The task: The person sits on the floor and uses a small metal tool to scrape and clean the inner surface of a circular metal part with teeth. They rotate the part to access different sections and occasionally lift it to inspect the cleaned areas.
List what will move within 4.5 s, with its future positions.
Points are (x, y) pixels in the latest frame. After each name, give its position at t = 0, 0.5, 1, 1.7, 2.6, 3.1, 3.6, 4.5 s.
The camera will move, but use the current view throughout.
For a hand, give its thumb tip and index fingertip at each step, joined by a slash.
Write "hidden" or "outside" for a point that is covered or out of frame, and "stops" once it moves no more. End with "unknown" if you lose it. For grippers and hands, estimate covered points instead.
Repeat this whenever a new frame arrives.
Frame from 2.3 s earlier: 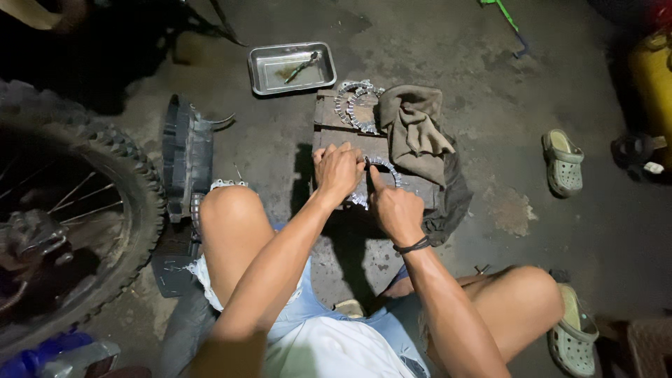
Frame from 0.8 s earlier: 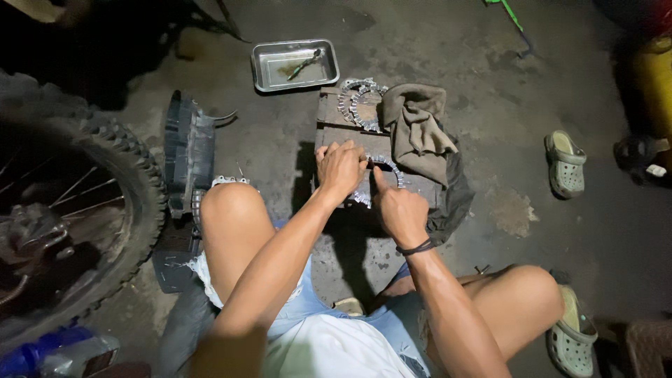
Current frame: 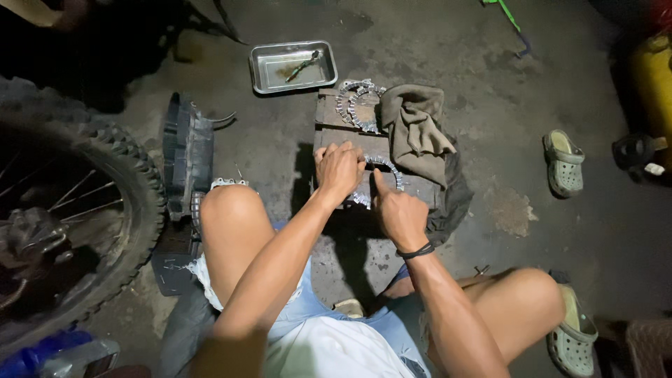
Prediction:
orange hacksaw blade: (394, 224) (393, 222) (394, 224) (392, 221) (393, 222) (393, 219) (393, 220) (413, 236)
right hand: (381, 201)/(375, 173) (379, 198)/(371, 173) (388, 200)/(373, 173) (382, 198)/(372, 171) (380, 199)/(373, 173) (382, 197)/(372, 171) (379, 199)/(372, 172) (399, 196)/(394, 173)

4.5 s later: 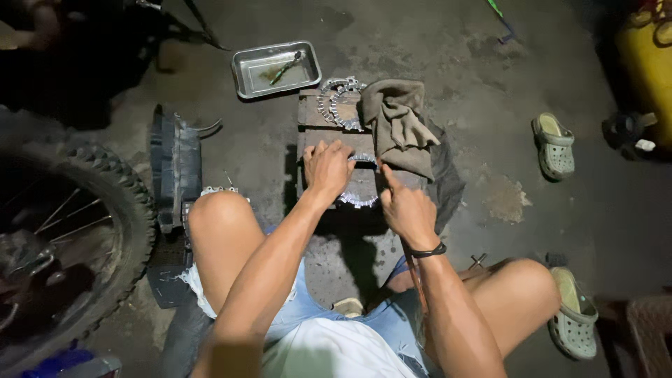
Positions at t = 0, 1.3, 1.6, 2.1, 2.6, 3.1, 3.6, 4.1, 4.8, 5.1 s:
orange hacksaw blade: (402, 233) (384, 223) stops
right hand: (386, 195)/(381, 171) (375, 200)/(362, 173) (370, 199)/(363, 173) (370, 199)/(363, 173) (371, 199)/(365, 173) (369, 199)/(362, 173) (372, 200)/(363, 172) (378, 199)/(363, 170) (377, 204)/(366, 176) (370, 199)/(362, 172)

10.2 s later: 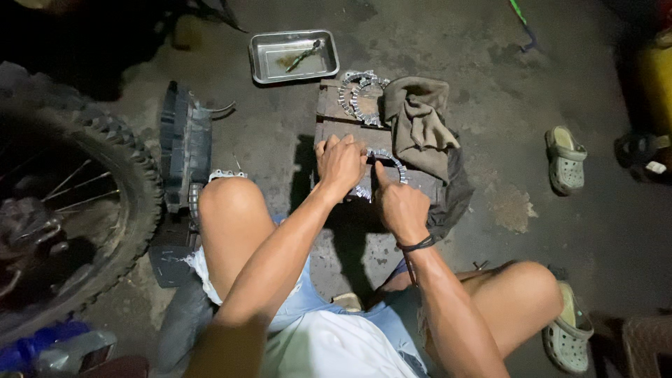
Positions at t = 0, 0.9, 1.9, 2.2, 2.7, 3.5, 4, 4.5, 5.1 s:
toothed metal clutch ring: (378, 175) (378, 175) (378, 175) (378, 175) (378, 175) (375, 177) (377, 171) (381, 165) (397, 163)
orange hacksaw blade: (396, 217) (396, 218) (396, 216) (396, 217) (395, 215) (420, 220) (424, 213) (426, 226) (444, 176)
left hand: (363, 160)/(362, 158) (363, 158)/(361, 159) (364, 159)/(361, 160) (363, 160)/(361, 159) (363, 160)/(362, 160) (366, 161)/(363, 154) (365, 154)/(355, 152) (350, 142)/(345, 132) (324, 134)/(321, 126)
right hand: (386, 193)/(377, 166) (384, 192)/(376, 165) (393, 190)/(375, 163) (380, 191)/(374, 163) (379, 190)/(375, 161) (415, 178)/(425, 158) (403, 177)/(409, 179) (412, 177)/(409, 172) (431, 172)/(435, 172)

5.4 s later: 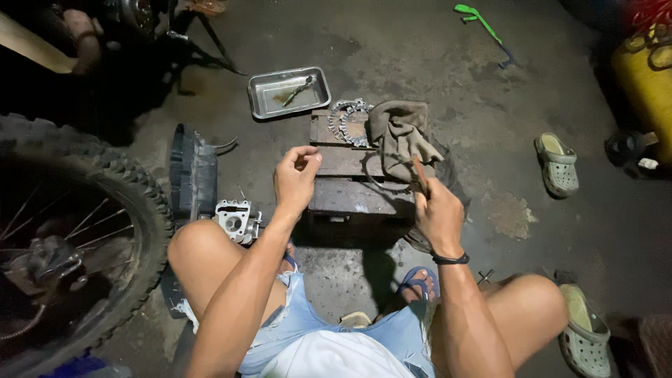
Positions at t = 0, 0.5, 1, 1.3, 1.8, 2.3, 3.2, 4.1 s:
toothed metal clutch ring: (388, 174) (386, 178) (376, 173) stops
orange hacksaw blade: (422, 178) (418, 180) (421, 212) (420, 234) stops
left hand: (320, 160)/(317, 153) (323, 158)/(318, 149) (340, 169)/(332, 157) (337, 172)/(339, 163) (337, 171)/(339, 162) stops
right hand: (420, 194)/(423, 191) (416, 196)/(414, 193) (402, 190)/(405, 193) (396, 191)/(393, 187) (399, 189)/(395, 183) (401, 188)/(399, 182) stops

